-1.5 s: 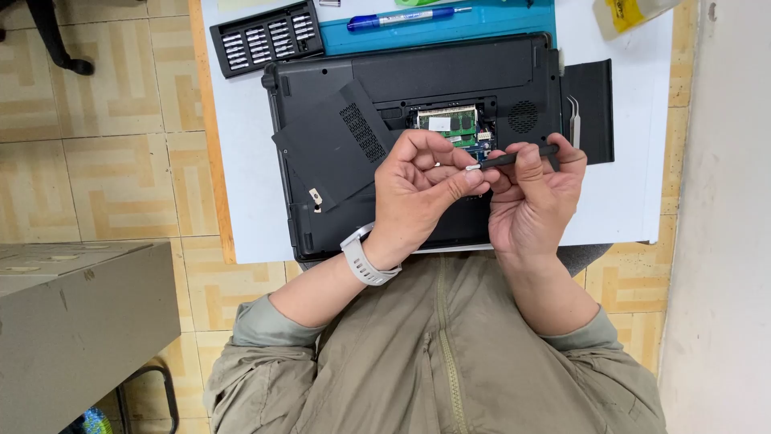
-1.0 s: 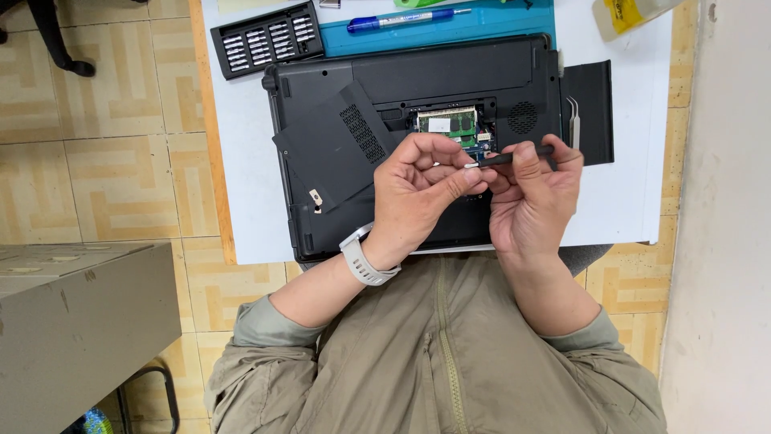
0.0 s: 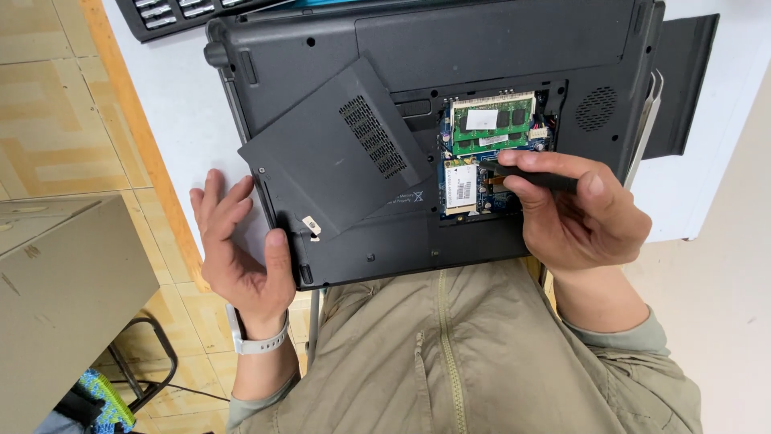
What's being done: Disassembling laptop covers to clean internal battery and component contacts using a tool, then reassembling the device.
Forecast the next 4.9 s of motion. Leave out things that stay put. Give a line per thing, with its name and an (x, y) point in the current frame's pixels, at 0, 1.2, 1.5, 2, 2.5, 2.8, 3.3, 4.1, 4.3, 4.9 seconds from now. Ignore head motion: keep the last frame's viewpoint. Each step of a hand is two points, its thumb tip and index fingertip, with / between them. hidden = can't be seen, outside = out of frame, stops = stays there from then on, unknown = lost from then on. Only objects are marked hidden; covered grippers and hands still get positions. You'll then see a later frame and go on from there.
black precision screwdriver: (536, 177) (517, 181) (518, 174) (511, 171) (506, 168) (508, 169) (492, 165) hidden hidden (493, 172)
left hand: (274, 231)/(253, 206) (261, 232)/(248, 205) (260, 233)/(248, 205) (258, 232)/(250, 207) (258, 229)/(253, 210) (256, 230)/(254, 211) (259, 221)/(260, 214) (262, 225)/(261, 215) stops
right hand: (520, 182)/(600, 182) (511, 176)/(531, 172) (505, 166)/(554, 180) (550, 194)/(562, 194) (504, 177)/(564, 199) (570, 184)/(581, 222) (559, 191)/(554, 206) (561, 176)/(538, 224) (538, 174)/(545, 223) (517, 182)/(548, 194)

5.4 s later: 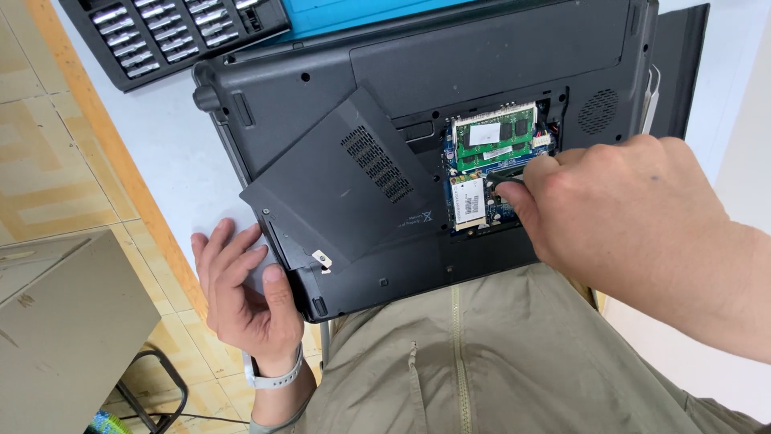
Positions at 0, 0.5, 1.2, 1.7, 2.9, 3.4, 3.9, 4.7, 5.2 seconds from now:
black precision screwdriver: (502, 180) (498, 182) hidden hidden (539, 194) (539, 199) (545, 187) stops
right hand: (514, 189)/(576, 208) (600, 187)/(577, 224) (545, 188)/(576, 228) (545, 204)/(572, 217) (512, 198)/(574, 188) (514, 200)/(581, 213) (512, 182)/(616, 209) (515, 188)/(589, 204) (504, 207)/(608, 211)

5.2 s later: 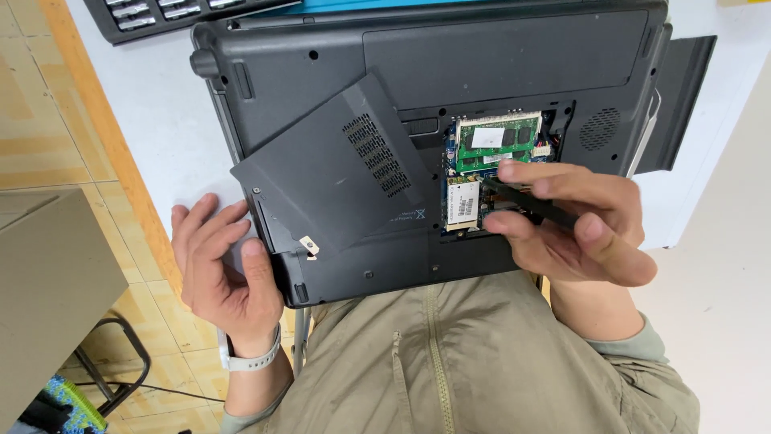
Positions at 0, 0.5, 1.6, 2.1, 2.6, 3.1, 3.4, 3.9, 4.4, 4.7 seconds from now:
black precision screwdriver: (532, 204) (536, 209) (728, 204) (730, 233) (710, 245) (738, 271) (702, 298) (665, 313) (620, 307) (607, 309)
left hand: (247, 241)/(248, 227) (248, 238)/(249, 225) (264, 252)/(244, 232) (264, 247)/(241, 232) (262, 246)/(241, 232) (266, 249)/(250, 236) (272, 254)/(255, 236) (262, 256)/(263, 239) (266, 258)/(266, 237) (269, 258)/(266, 237)
right hand: (495, 215)/(597, 235) (555, 215)/(549, 203) (739, 205)/outside (700, 230)/outside (662, 237)/outside (690, 255)/outside (665, 285)/(766, 322) (631, 298)/(719, 337) (590, 291)/(670, 328) (572, 288)/(652, 335)

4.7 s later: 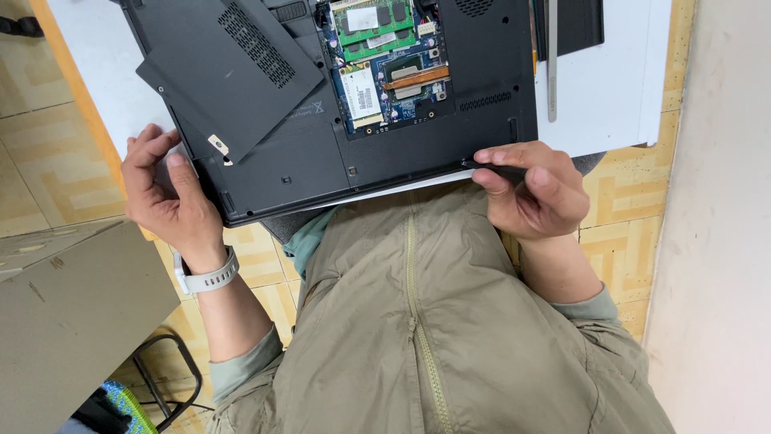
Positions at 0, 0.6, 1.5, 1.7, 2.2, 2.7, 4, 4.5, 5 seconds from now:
black precision screwdriver: (506, 171) (493, 183) (496, 171) (491, 166) (485, 158) (478, 138) (483, 161) (580, 59) (630, 37)
left hand: (168, 154)/(170, 140) (170, 157)/(172, 140) (174, 154)/(173, 138) (175, 155)/(174, 137) (174, 155)/(175, 141) (173, 154)/(176, 142) (176, 156)/(178, 145) (158, 152)/(157, 134) (264, 124)/(150, 31)
right hand: (483, 170)/(537, 172) (480, 174)/(514, 187) (527, 177)/(501, 161) (521, 176)/(519, 176) (479, 156)/(509, 173) (514, 156)/(496, 153) (510, 186)/(472, 179) (573, 102)/(649, 37) (638, 40)/(689, 1)

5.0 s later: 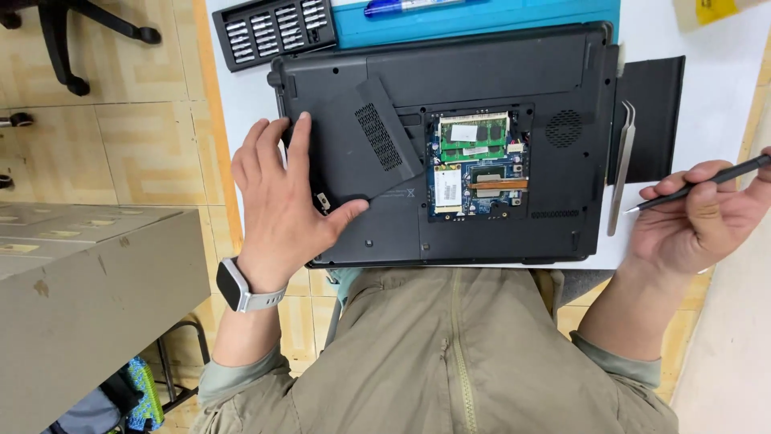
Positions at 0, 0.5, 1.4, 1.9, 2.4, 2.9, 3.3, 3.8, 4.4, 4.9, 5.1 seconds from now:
black precision screwdriver: (701, 184) (706, 185) (692, 130) (688, 112) (695, 118) (636, 112) stops
black vented laptop cover panel: (352, 147) (326, 155) (332, 198) (332, 195) (333, 183) (438, 193) (488, 178) (493, 176) (491, 183) (486, 177) (484, 172)
left hand: (371, 199)/(306, 118) (292, 177)/(275, 172) (310, 225)/(289, 207) (306, 215)/(289, 205) (311, 227)/(297, 200) (393, 235)/(385, 211) (427, 243)/(419, 201) (428, 233)/(422, 197) (450, 245)/(440, 191) (450, 242)/(445, 192) (448, 237)/(443, 188)
right hand: (707, 178)/(760, 153) (715, 180)/(754, 142) (682, 143)/(704, 109) (680, 129)/(690, 111) (688, 133)/(696, 132) (689, 124)/(694, 119) (529, 198)/(561, 146) (538, 199)/(576, 150) (546, 185)/(551, 149) (544, 175)/(554, 136) (539, 169)/(548, 132)

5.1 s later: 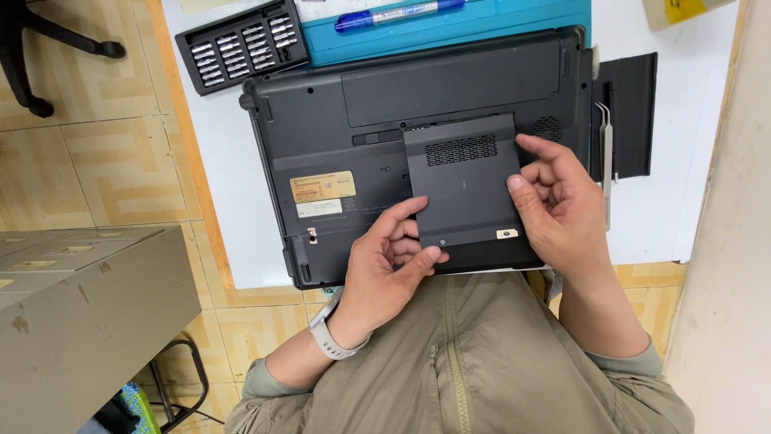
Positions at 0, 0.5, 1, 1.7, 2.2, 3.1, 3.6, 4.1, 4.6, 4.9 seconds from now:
black vented laptop cover panel: (465, 181) (466, 176) (460, 171) (473, 155) (449, 126) (342, 108) (332, 146) (317, 132) stops
left hand: (434, 252)/(425, 203) (429, 246)/(423, 199) (425, 238)/(424, 203) (431, 204)/(426, 184) (391, 142)/(396, 139) (264, 69)/(267, 85) (266, 100)/(265, 100) (366, 152)/(381, 163) (402, 176)/(409, 179) (417, 167)/(407, 176)
right hand: (519, 177)/(524, 140) (514, 169)/(517, 140) (500, 167)/(514, 140) (540, 168)/(524, 140) (568, 124)/(585, 85) (441, 160)/(448, 168) (443, 166)/(447, 171) stops

